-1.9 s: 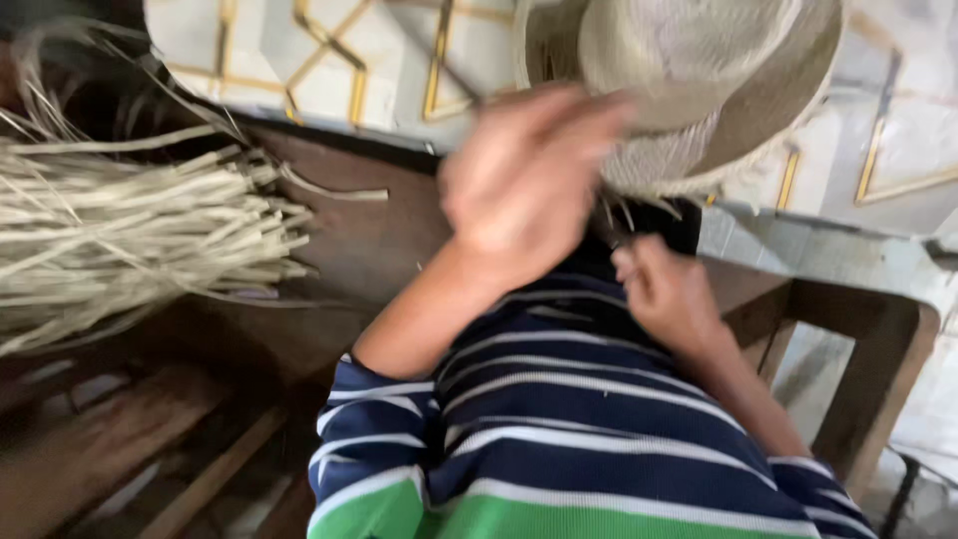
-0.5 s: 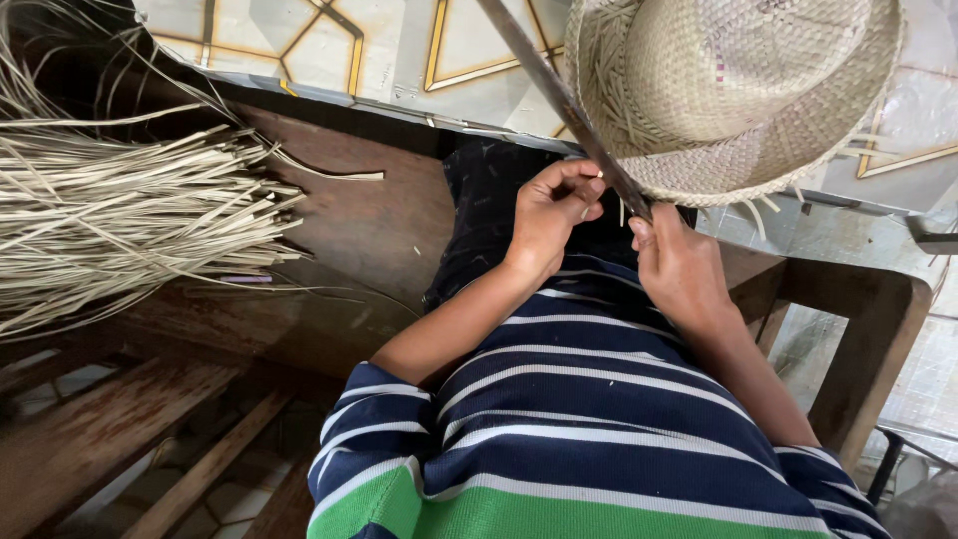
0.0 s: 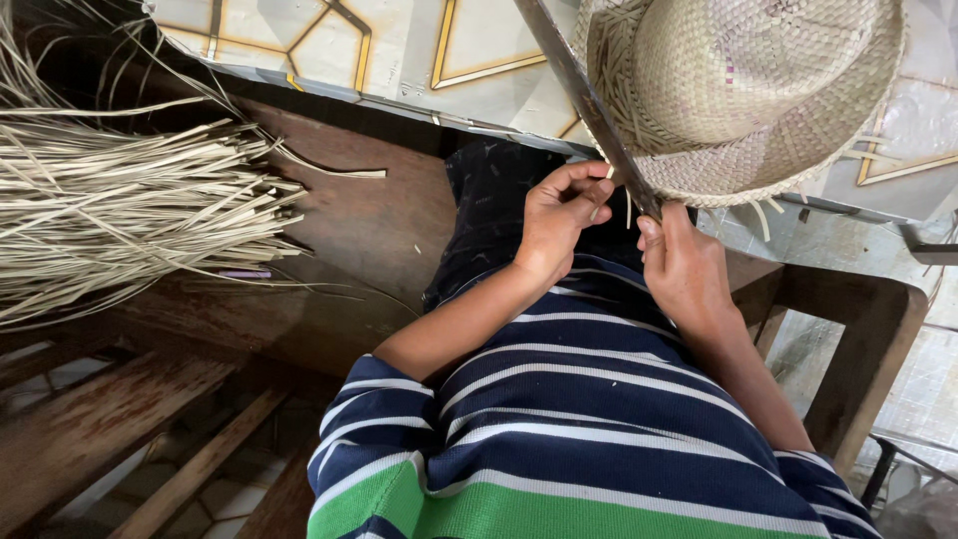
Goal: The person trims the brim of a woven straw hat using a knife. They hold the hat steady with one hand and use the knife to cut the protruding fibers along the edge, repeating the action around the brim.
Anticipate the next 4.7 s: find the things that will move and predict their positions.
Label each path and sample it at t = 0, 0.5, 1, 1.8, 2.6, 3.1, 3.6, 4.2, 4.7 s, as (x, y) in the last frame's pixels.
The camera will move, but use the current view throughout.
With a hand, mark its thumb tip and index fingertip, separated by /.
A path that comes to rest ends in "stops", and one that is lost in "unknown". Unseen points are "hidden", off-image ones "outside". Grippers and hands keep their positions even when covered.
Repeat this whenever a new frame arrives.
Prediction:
long dark knife: (581, 99) (573, 97) (524, 102) (635, 114) (581, 100) (578, 98) (565, 106) (515, 73) (558, 107)
left hand: (611, 182)/(605, 171) (606, 191)/(604, 181) (644, 131)/(660, 133) (620, 181)/(610, 168) (605, 172)/(600, 160) (605, 177)/(599, 163) (592, 167)/(587, 161) (630, 120)/(638, 117) (587, 187)/(585, 174)
right hand: (643, 219)/(652, 234) (636, 221)/(650, 232) (633, 244)/(643, 245) (678, 235)/(675, 255) (655, 231)/(663, 245) (645, 227)/(657, 236) (642, 241)/(656, 251) (660, 270)/(666, 273) (646, 238)/(655, 253)

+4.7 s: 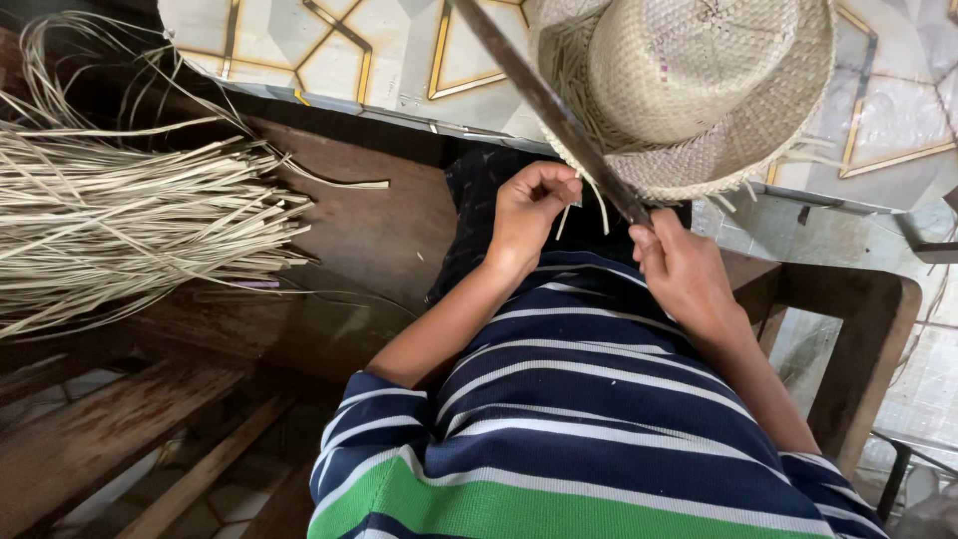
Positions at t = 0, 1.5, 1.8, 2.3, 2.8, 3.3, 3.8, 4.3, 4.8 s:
long dark knife: (548, 111) (464, 140) (491, 131) (606, 110) (563, 107) (533, 104) (529, 102) (469, 123) (570, 107)
left hand: (579, 186)/(576, 173) (606, 146)/(590, 157) (636, 99)/(686, 36) (556, 175)/(562, 159) (583, 172)/(582, 160) (581, 172)/(579, 169) (574, 182)/(577, 180) (626, 134)/(589, 163) (584, 192)/(580, 174)
right hand: (636, 232)/(646, 246) (608, 251)/(620, 257) (617, 248)/(637, 256) (658, 218)/(657, 239) (637, 216)/(642, 236) (623, 208)/(638, 220) (612, 211)/(627, 219) (608, 242)/(626, 246) (640, 218)/(642, 236)

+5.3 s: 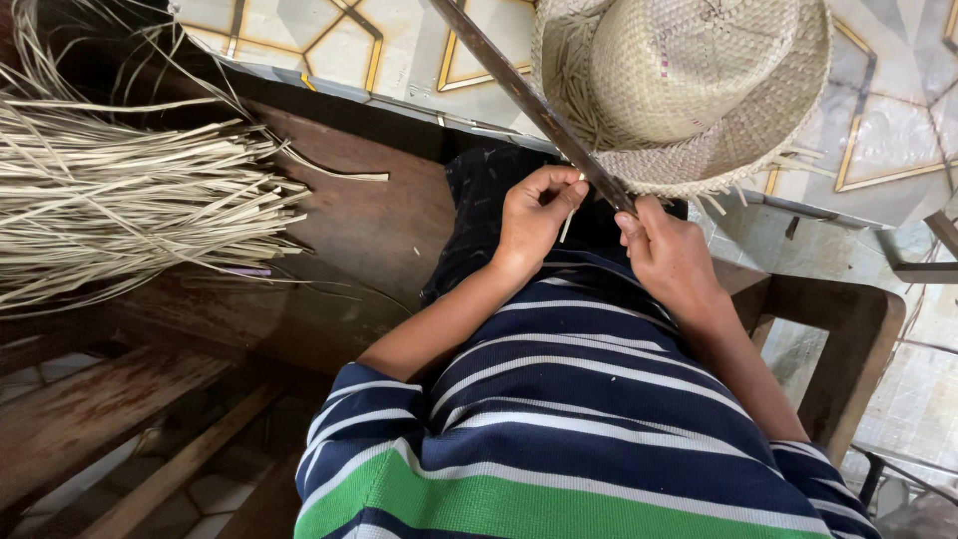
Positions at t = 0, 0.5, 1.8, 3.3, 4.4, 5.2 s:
long dark knife: (530, 105) (525, 101) (586, 100) (579, 99) (557, 104) (565, 94)
left hand: (584, 183)/(581, 178) (579, 198)/(580, 191) (562, 160)/(569, 146) (607, 195)/(608, 183) (578, 137)/(598, 120) (596, 179)/(592, 165)
right hand: (621, 217)/(632, 230) (611, 215)/(625, 225) (643, 220)/(648, 239) (637, 215)/(649, 227) (639, 230)/(649, 245) (639, 215)/(648, 233)

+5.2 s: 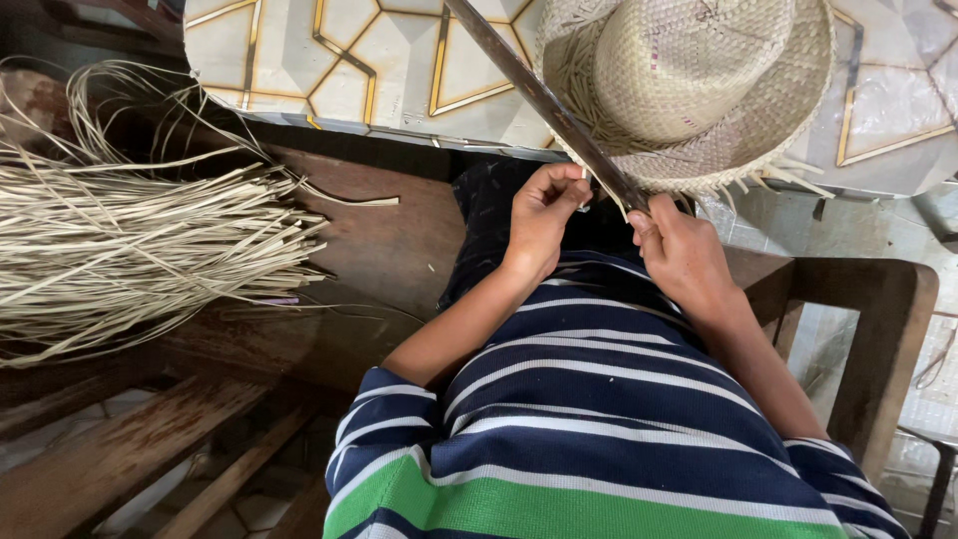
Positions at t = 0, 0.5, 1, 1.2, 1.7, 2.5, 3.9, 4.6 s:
long dark knife: (548, 108) (540, 108) (530, 108) (518, 117) (527, 115) (533, 109) (466, 182) (491, 154)
left hand: (588, 184)/(582, 172) (585, 180)/(581, 168) (579, 192)/(579, 186) (568, 180)/(568, 174) (562, 161)/(590, 140) (581, 179)/(575, 172) (590, 124)/(616, 70) (534, 251)/(538, 245)
right hand: (633, 215)/(644, 231) (621, 207)/(637, 219) (615, 208)/(630, 217) (612, 222)/(627, 230) (639, 236)/(644, 240) (623, 212)/(636, 227) (598, 258)/(618, 263) (615, 253)/(628, 255)

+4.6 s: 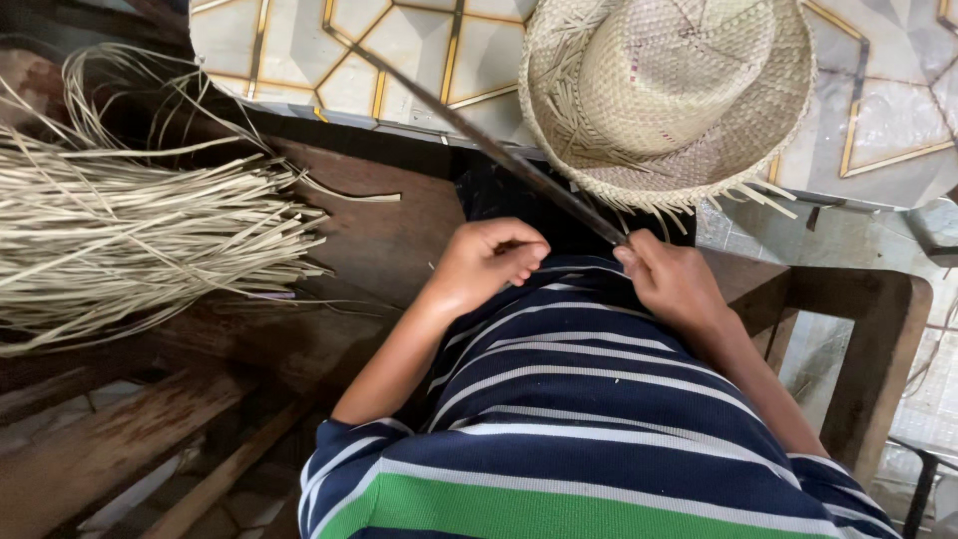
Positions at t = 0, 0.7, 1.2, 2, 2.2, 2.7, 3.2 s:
long dark knife: (500, 156) (625, 108) (602, 124) (544, 117) (542, 118) (495, 147) (574, 119)
woven straw hat: (668, 82) (672, 82) (695, 89) stops
left hand: (543, 254)/(547, 248) (588, 192)/(586, 188) (601, 203)/(597, 194) (600, 205)/(595, 193) (596, 213)/(596, 207) (595, 127)/(611, 141) (614, 210)/(605, 192)
right hand: (622, 258)/(634, 260) (675, 210)/(681, 176) (661, 235)/(664, 245) (631, 228)/(640, 239) (628, 224)/(639, 230) (614, 248)/(633, 254) (648, 230)/(654, 250)

